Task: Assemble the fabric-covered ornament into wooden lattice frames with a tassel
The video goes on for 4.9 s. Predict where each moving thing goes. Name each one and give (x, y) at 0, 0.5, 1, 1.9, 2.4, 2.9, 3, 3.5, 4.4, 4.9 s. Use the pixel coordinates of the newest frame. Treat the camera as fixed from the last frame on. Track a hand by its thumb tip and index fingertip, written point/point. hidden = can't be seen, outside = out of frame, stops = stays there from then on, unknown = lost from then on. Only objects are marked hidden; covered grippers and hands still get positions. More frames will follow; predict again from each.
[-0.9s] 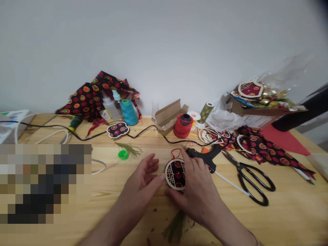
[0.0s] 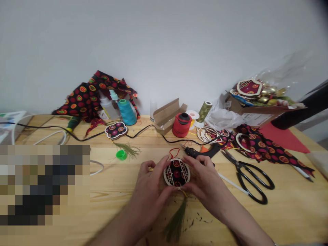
left hand: (173, 183)/(170, 155) (171, 182)/(168, 156) (171, 182)/(167, 156) (173, 184)/(166, 157) (173, 185)/(166, 158) (181, 186)/(181, 166) (183, 187)/(186, 167) (184, 189)/(187, 170) (185, 188)/(188, 173) (182, 189)/(188, 173)
right hand: (189, 181)/(180, 159) (189, 181)/(179, 160) (188, 181)/(180, 160) (192, 177)/(184, 161) (186, 172)/(178, 162) (178, 157)/(180, 164) (175, 158)/(179, 162) (175, 158)/(178, 164) (187, 143)/(186, 148) unknown

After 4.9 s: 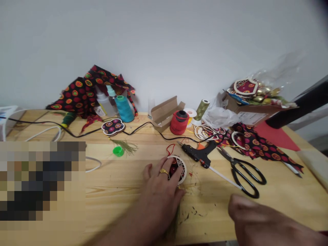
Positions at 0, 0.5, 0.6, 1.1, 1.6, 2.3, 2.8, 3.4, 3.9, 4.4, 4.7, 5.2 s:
left hand: (178, 185)/(184, 169) (165, 176)/(171, 160) (161, 177)/(164, 158) (148, 176)/(149, 161) (147, 231)/(153, 229) (145, 207)/(145, 215) (152, 175)/(149, 181) (153, 172)/(157, 175) (162, 184)/(167, 175) (160, 187)/(165, 176) (160, 185)/(164, 175) (163, 173)/(168, 161)

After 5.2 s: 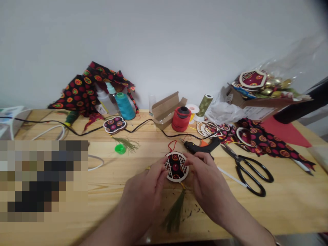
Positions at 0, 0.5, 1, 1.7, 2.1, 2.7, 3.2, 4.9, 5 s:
round wooden lattice ornament with green tassel: (176, 167) (175, 166) (176, 167) (176, 167) (175, 167) (163, 168) (157, 167) hidden hidden
left hand: (165, 171)/(169, 158) (165, 170)/(169, 160) (163, 172)/(168, 159) (164, 179)/(169, 175) (164, 179)/(171, 174) (157, 194)/(164, 191) (152, 192)/(157, 191) unknown
right hand: (197, 174)/(181, 162) (187, 172)/(176, 165) (186, 174)/(179, 159) (183, 174)/(178, 159) (194, 170)/(188, 161) (188, 180)/(178, 169) (203, 204)/(193, 218) (186, 211)/(182, 214) (186, 211)/(182, 214)

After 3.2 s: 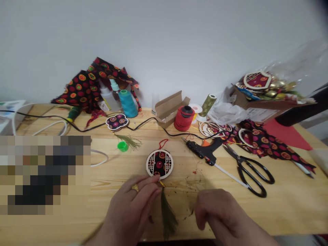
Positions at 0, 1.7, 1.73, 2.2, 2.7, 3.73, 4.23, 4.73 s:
black hot glue gun: (206, 151) (206, 151) (206, 151) (206, 151) (206, 151) (204, 152) (205, 157) (206, 158)
right hand: (205, 203)/(196, 216) (189, 209)/(184, 212) (189, 210)/(184, 212) (199, 218)/(188, 211) (222, 178)/(228, 208) (214, 153)/(201, 145) (212, 153)/(198, 150) unknown

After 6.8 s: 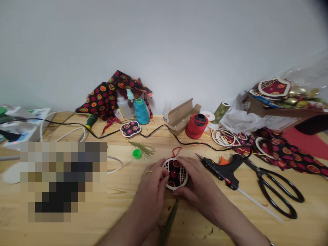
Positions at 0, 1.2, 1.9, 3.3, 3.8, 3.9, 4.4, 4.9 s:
round wooden lattice ornament with green tassel: (174, 174) (175, 174) (177, 172) (174, 174) (176, 174) (177, 175) (180, 163) (176, 168)
left hand: (164, 175)/(170, 178) (156, 167)/(161, 167) (184, 117)/(182, 120) (159, 177)/(154, 165) (160, 174)/(155, 164) (163, 173)/(162, 165) (178, 160)/(180, 155) (173, 165)/(174, 158)
right hand: (178, 187)/(173, 162) (184, 179)/(181, 163) (190, 175)/(184, 179) (171, 182)/(177, 149) (175, 183)/(183, 146) (177, 185)/(186, 144) (218, 169)/(214, 146) (227, 164)/(212, 160)

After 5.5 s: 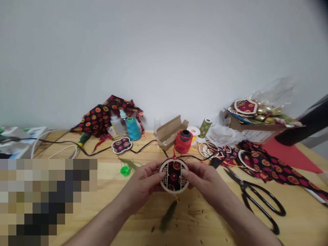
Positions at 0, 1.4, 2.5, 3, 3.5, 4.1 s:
round wooden lattice ornament with green tassel: (174, 176) (171, 185) (170, 181) (169, 183) (171, 179) (171, 178)
left hand: (169, 172)/(174, 164) (168, 183)/(170, 168) (166, 173)/(166, 165) (164, 172)/(166, 164) (169, 181)/(173, 167) (168, 178)/(171, 163)
right hand: (180, 170)/(175, 171) (178, 177)/(174, 181) (179, 175)/(177, 178) (179, 175)/(180, 181) (180, 173)/(182, 178) (181, 169)/(179, 176)

